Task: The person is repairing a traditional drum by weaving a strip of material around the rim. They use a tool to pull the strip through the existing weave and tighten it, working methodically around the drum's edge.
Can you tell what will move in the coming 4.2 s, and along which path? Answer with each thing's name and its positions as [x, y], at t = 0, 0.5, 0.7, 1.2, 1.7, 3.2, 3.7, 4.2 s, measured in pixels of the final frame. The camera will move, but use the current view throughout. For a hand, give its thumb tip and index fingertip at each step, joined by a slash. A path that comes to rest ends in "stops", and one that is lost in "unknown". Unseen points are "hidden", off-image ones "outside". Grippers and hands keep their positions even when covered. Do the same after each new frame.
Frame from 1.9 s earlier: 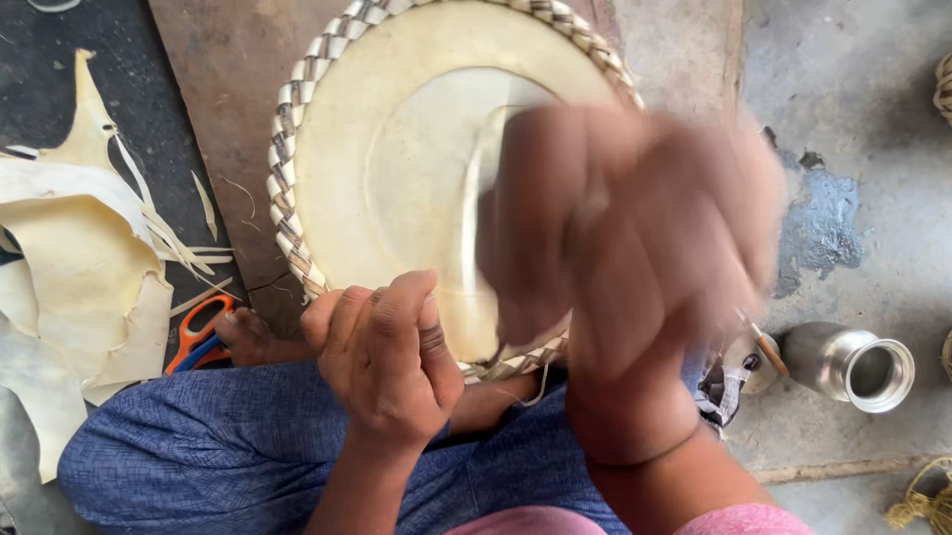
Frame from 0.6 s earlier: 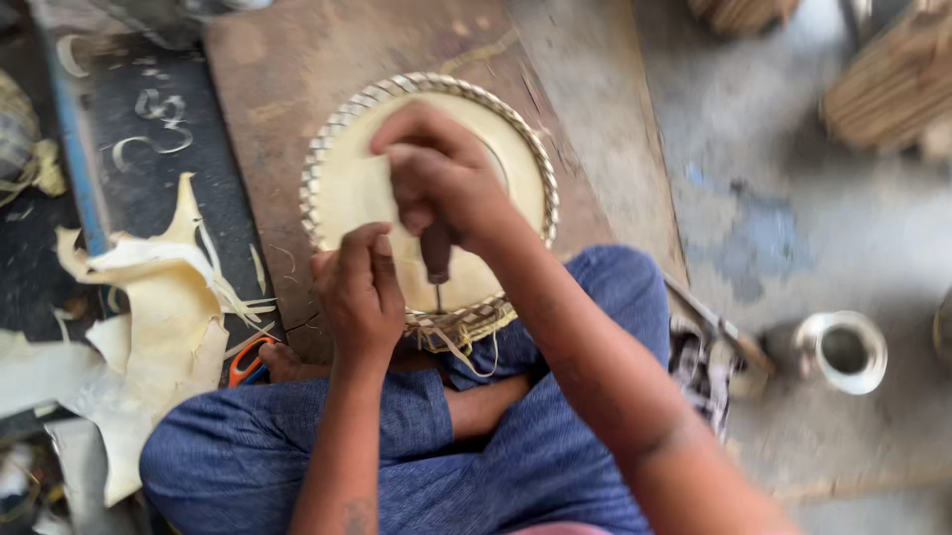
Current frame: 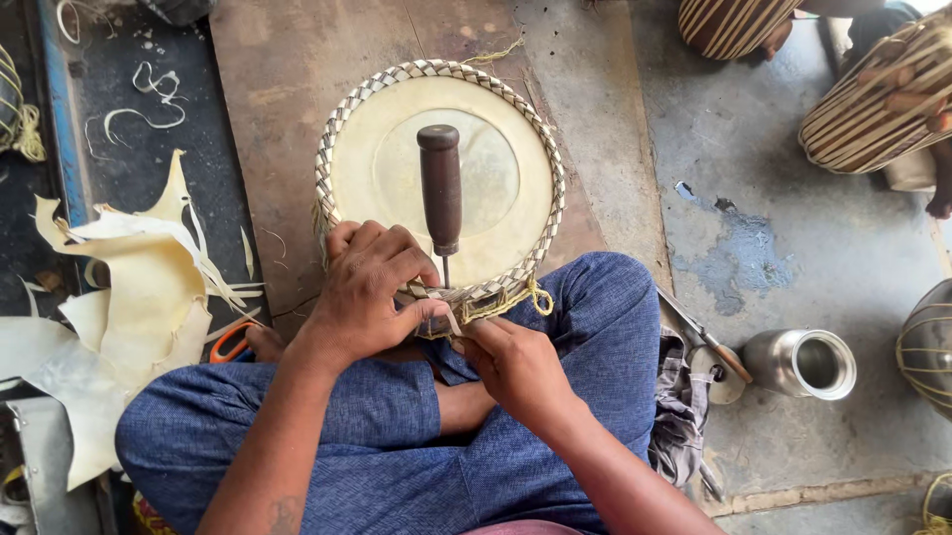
wooden-handled awl: [442, 208] [442, 208] [442, 208] [442, 208] [442, 208] [442, 208] [442, 208] [416, 105]
flat pale rawhide strip: [451, 320] [453, 312] [439, 301] [430, 290] [434, 288] [447, 280] [447, 282] [430, 283]
drum with cream head and braided rim: [440, 186] [440, 159] stops
left hand: [446, 316]/[428, 285] [438, 293]/[416, 300] [439, 305]/[452, 312] [430, 298]/[442, 303] [433, 297]/[446, 302] [469, 281]/[468, 279] [450, 284]/[454, 280] [430, 282]/[429, 275]
right hand: [460, 349]/[472, 340] [461, 374]/[447, 362] [452, 370]/[441, 376] [464, 346]/[448, 367] [458, 353]/[455, 355] [457, 356]/[454, 319] [494, 260]/[499, 227] [392, 119]/[378, 77]

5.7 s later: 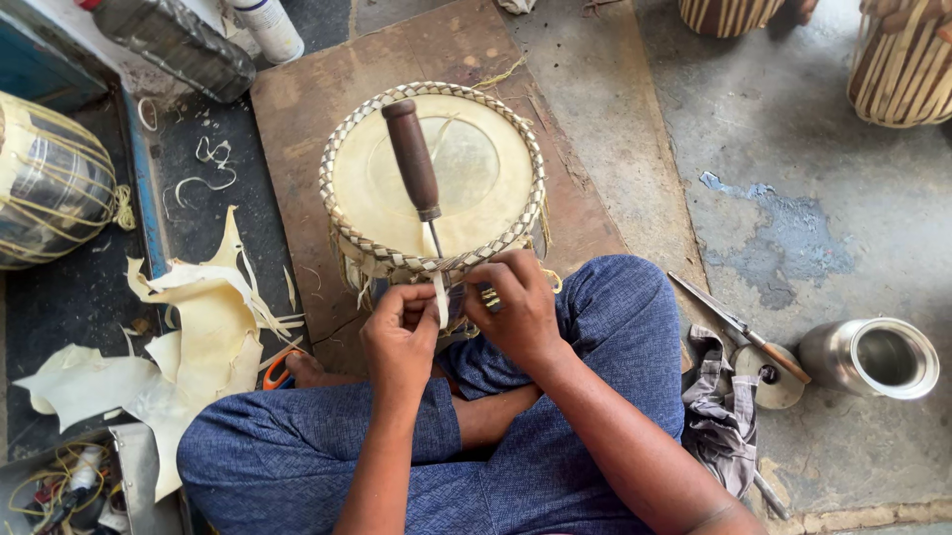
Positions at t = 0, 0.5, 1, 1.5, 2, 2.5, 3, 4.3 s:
wooden-handled awl: [416, 175] [426, 181] [431, 206] [405, 176] [510, 296] [458, 387] stops
flat pale rawhide strip: [442, 297] [446, 300] [391, 246] stops
drum with cream head and braided rim: [433, 178] [433, 178] [433, 178] [422, 195] [420, 213] [415, 215] [407, 216] [401, 215]
left hand: [440, 299]/[437, 290] [445, 296]/[440, 291] [437, 305]/[450, 279] [441, 309]/[462, 282] [450, 326]/[466, 300] [451, 315]/[431, 285] [444, 319]/[434, 299] [461, 320]/[444, 294]
right hand: [471, 289]/[474, 277] [399, 136]/[425, 92] [392, 156]/[391, 131] [379, 153]/[375, 122] [494, 310]/[458, 281] [489, 325]/[493, 303] [508, 222]/[504, 230] [474, 251]/[479, 253]

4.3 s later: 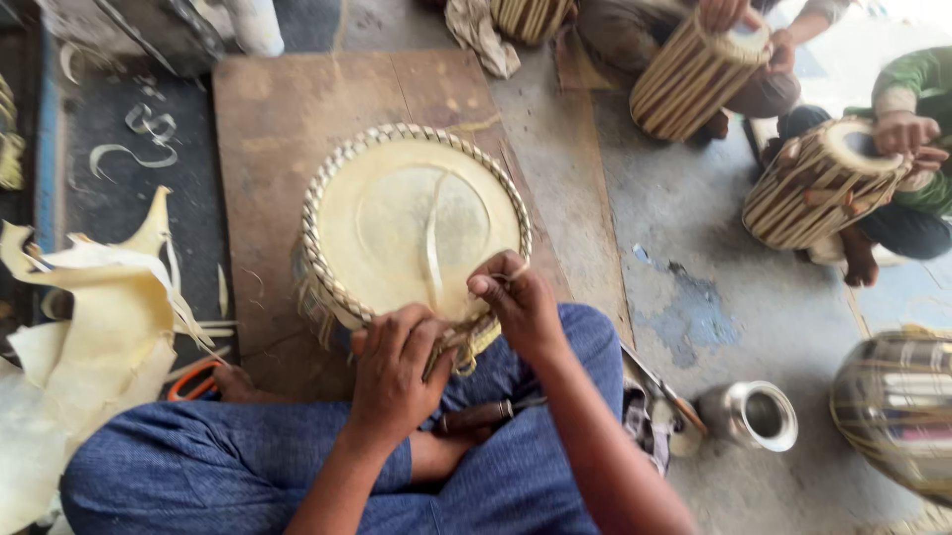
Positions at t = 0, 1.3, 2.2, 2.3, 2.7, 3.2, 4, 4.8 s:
wooden-handled awl: [491, 413] [491, 413] [581, 287] [572, 270] [483, 238] [376, 298] [582, 434] [583, 428]
drum with cream head and braided rim: [418, 233] [399, 261] [395, 251] [392, 250] [382, 239] [374, 258] [373, 259] [370, 250]
left hand: [457, 347]/[448, 318] [462, 373]/[464, 352] [470, 388]/[453, 372] [470, 388]/[452, 372] [468, 382]/[454, 358] [467, 400]/[449, 357] [480, 380]/[453, 368] [518, 378]/[457, 369]
right hand: [477, 281]/[478, 282] [580, 226]/[572, 233] [647, 362]/[661, 286] [664, 330]/[695, 257] [581, 278]/[622, 233] [447, 329]/[485, 284] [623, 483]/[592, 410] [609, 481]/[590, 413]

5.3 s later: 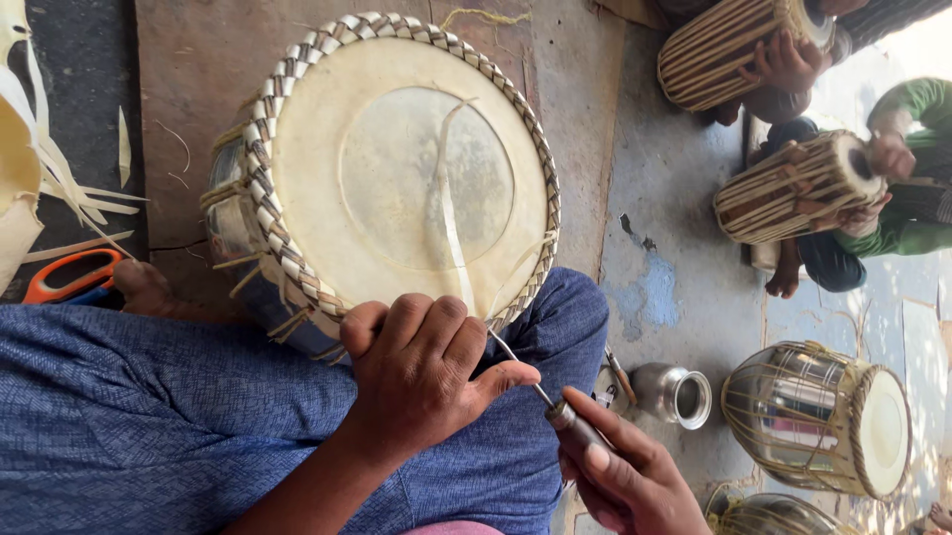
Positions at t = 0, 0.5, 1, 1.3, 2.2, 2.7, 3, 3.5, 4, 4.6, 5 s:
wooden-handled awl: [577, 431] [568, 420] [513, 430] [504, 432] [500, 458] [500, 458] [500, 458] [500, 458] [492, 455] [496, 460] [496, 444]
flat pale rawhide strip: [449, 220] [449, 220] [449, 220] [449, 220] [517, 387] [498, 324] [464, 321] [453, 290] [443, 286] [442, 282] [453, 288]
drum with cream head and braided rim: [403, 178] [402, 177] [389, 186] [420, 197] [423, 211] [467, 227] [433, 210] [420, 213] [414, 207] [409, 206] [409, 198]
left hand: [536, 367]/[468, 344] [530, 363]/[465, 348] [522, 359]/[457, 361] [505, 353]/[462, 320] [450, 330]/[467, 315] [521, 384]/[489, 357] [495, 365]/[466, 361] [458, 333]/[443, 330] [443, 320]/[431, 323] [452, 325]/[438, 323] [468, 354]/[455, 339]
right hand: [581, 458]/[572, 398] [564, 453]/[566, 392] [528, 450]/[503, 395] [519, 455]/[474, 397] [539, 420]/[514, 430] [506, 362]/[502, 327] [485, 359]/[486, 322] [500, 409]/[501, 337] [477, 458]/[445, 400] [474, 456]/[441, 398] [473, 443]/[450, 408]

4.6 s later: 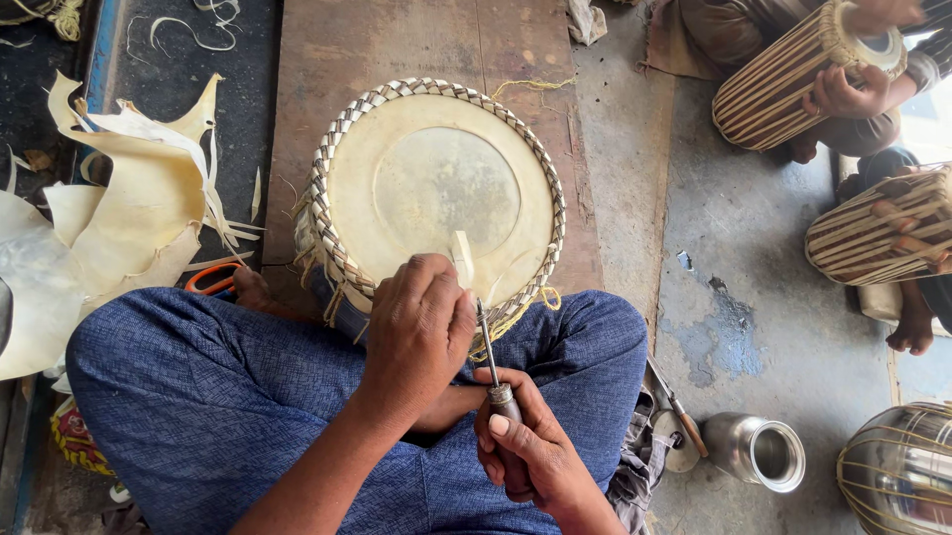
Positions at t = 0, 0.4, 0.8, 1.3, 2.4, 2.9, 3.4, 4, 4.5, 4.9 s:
wooden-handled awl: [504, 412] [512, 408] [505, 417] [482, 373] [482, 373] [482, 373] [482, 373] [590, 405] [638, 279] [579, 243]
flat pale rawhide strip: [463, 260] [472, 266] [481, 295] [482, 334] [480, 361] [482, 385] [497, 331] stops
drum with cream head and braided rim: [439, 205] [439, 199] [449, 195] [449, 202] [456, 213] [458, 222] [453, 205] [454, 195] [452, 188] [452, 182]
left hand: [472, 296]/[460, 292] [483, 319]/[474, 306] [473, 320]/[478, 304] [462, 336]/[465, 317] [480, 379]/[458, 332] [455, 359]/[459, 316] [464, 341]/[469, 324] [485, 318]/[484, 295] [489, 305]/[486, 291] [486, 300]/[490, 292]
right hand: [494, 417]/[477, 375] [503, 420]/[491, 394] [510, 429]/[494, 410] [526, 372]/[497, 379] [483, 395]/[492, 403] [492, 377]/[483, 402] [515, 397]/[511, 384] [603, 449]/[609, 387] [818, 319]/[832, 253] [724, 289]/[734, 252]

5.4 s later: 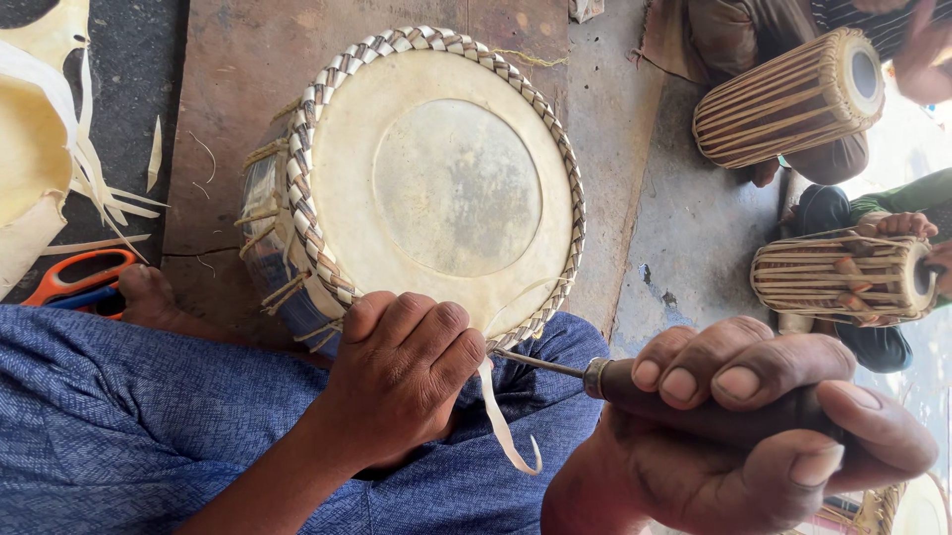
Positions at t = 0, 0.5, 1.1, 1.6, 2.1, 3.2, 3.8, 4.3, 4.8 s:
wooden-handled awl: [684, 401] [612, 415] hidden [524, 506] [539, 460] [602, 494] [649, 522] [724, 498] [687, 441]
drum with cream head and braided rim: [436, 190] [438, 188] [429, 197] [431, 174] [429, 172] [426, 174] [435, 179] stops
left hand: [468, 355]/[475, 344] [469, 353]/[477, 343] [472, 344]/[470, 330] [471, 348]/[478, 331] [469, 344]/[477, 334] [480, 356]/[478, 341] [478, 363]/[479, 346] [481, 384]/[473, 352] [517, 374]/[462, 356]
right hand: [805, 456]/[798, 423] [729, 449]/[696, 410] [631, 437]/[711, 422] [641, 496]/[599, 411] [631, 510]/[603, 428] [582, 511]/[576, 449] [605, 506]/[587, 433] [584, 507]/[572, 437] [572, 519]/[568, 452]

